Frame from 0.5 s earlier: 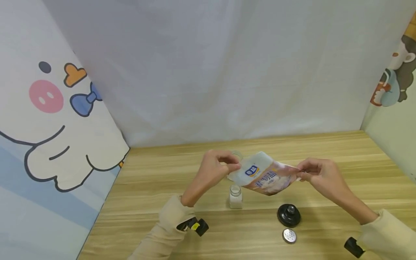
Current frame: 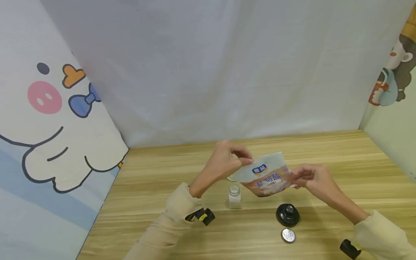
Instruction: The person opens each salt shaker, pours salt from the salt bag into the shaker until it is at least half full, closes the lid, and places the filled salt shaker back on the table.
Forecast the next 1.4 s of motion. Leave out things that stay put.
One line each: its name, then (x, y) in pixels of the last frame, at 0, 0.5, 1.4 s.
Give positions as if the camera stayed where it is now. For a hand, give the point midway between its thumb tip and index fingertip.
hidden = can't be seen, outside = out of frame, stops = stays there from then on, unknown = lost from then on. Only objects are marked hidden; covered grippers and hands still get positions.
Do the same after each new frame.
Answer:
pink and white salt bag: (265, 176) (268, 157) (254, 131)
left hand: (247, 159) (248, 140) (223, 129)
right hand: (286, 176) (288, 157) (276, 122)

